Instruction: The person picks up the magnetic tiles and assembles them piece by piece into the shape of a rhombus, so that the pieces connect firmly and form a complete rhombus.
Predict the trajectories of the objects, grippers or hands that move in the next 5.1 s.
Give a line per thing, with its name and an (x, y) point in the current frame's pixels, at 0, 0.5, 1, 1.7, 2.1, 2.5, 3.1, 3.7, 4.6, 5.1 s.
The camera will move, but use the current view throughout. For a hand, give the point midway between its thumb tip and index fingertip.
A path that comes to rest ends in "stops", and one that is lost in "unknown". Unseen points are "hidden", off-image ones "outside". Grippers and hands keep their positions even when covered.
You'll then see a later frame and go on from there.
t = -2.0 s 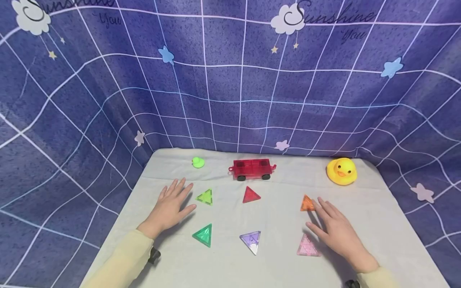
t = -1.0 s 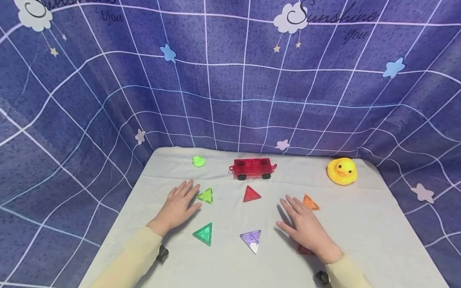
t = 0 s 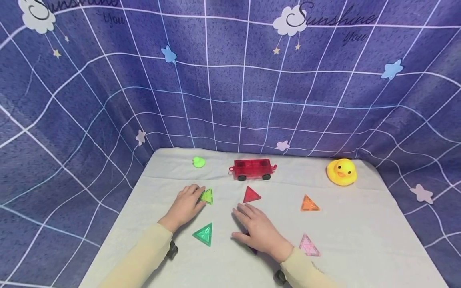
lime green triangular tile: (207, 196) (207, 196) (207, 197) (206, 196) (204, 198) (203, 200) (202, 203) stops
dark green triangular tile: (205, 234) (205, 234) (203, 236) (205, 232) (207, 228) (208, 223) (208, 218) (209, 214) (210, 210) (210, 210)
left hand: (201, 194) (201, 195) (201, 195) (200, 197) (197, 200) (194, 203) (195, 207) (196, 209) (197, 212) (197, 214)
right hand: (228, 222) (206, 233) (199, 238) (202, 236) (204, 230) (205, 226) (206, 220) (206, 215) (207, 210) (207, 211)

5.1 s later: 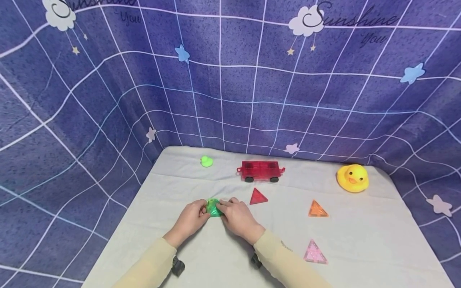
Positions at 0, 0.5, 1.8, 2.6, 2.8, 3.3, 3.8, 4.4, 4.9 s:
red triangular tile: (258, 197) (258, 197) (258, 198) (259, 199) (259, 199) (258, 200) (251, 202) (240, 203) (234, 204)
right hand: (214, 210) (225, 205) (253, 196) (257, 200) (259, 200) (259, 200) (251, 203) (240, 206) (234, 208)

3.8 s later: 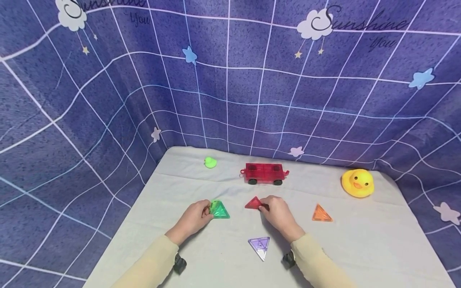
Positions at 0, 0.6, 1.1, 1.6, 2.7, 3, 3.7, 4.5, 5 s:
red triangular tile: (254, 204) (244, 205) (238, 205) (233, 206) (226, 207) stops
left hand: (206, 214) (206, 214) (206, 214) (206, 214) (206, 214) (206, 214) (207, 215) (208, 213) (216, 214)
right hand: (255, 206) (244, 208) (237, 209) (232, 210) (221, 212) (221, 213) (221, 213) (225, 213) (244, 206)

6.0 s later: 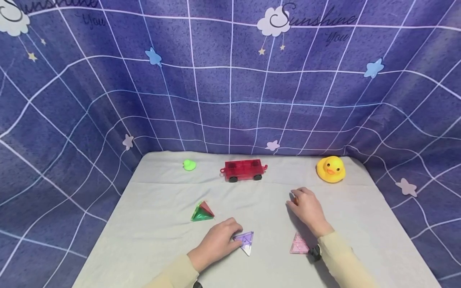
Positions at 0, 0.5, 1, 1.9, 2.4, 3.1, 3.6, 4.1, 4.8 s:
purple triangular tile: (246, 242) (246, 241) (246, 241) (242, 231) (241, 224) (242, 216) (243, 214) (245, 211) (247, 210)
orange triangular tile: (300, 203) (300, 203) (301, 204) (301, 203) (300, 203) (294, 205) (290, 204) (283, 206) (269, 210)
left hand: (238, 237) (239, 240) (238, 240) (235, 230) (232, 224) (233, 218) (234, 217) (236, 215) (238, 213)
right hand: (285, 197) (296, 203) (298, 205) (298, 204) (296, 203) (292, 205) (287, 205) (279, 207) (264, 211)

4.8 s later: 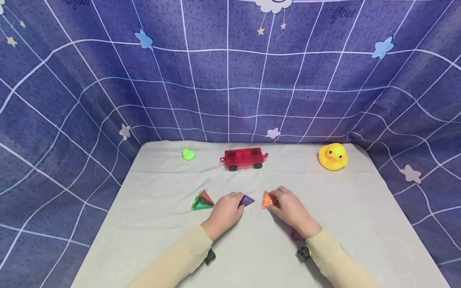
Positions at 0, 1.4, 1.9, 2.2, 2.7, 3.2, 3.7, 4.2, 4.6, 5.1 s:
orange triangular tile: (269, 200) (257, 202) stops
right hand: (264, 202) (251, 205) (250, 205) (250, 205) (255, 204) (281, 211) (295, 226) (298, 234) (296, 233) (292, 229)

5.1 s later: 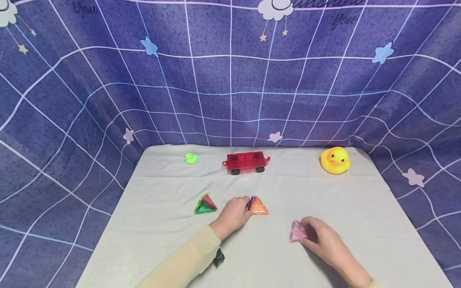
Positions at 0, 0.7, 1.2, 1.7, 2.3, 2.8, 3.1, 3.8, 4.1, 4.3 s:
pink triangular tile: (297, 233) (291, 221) (284, 213) (276, 209) (270, 205) (266, 203) stops
right hand: (296, 232) (290, 221) (284, 218) (276, 216) (267, 212) (262, 208) stops

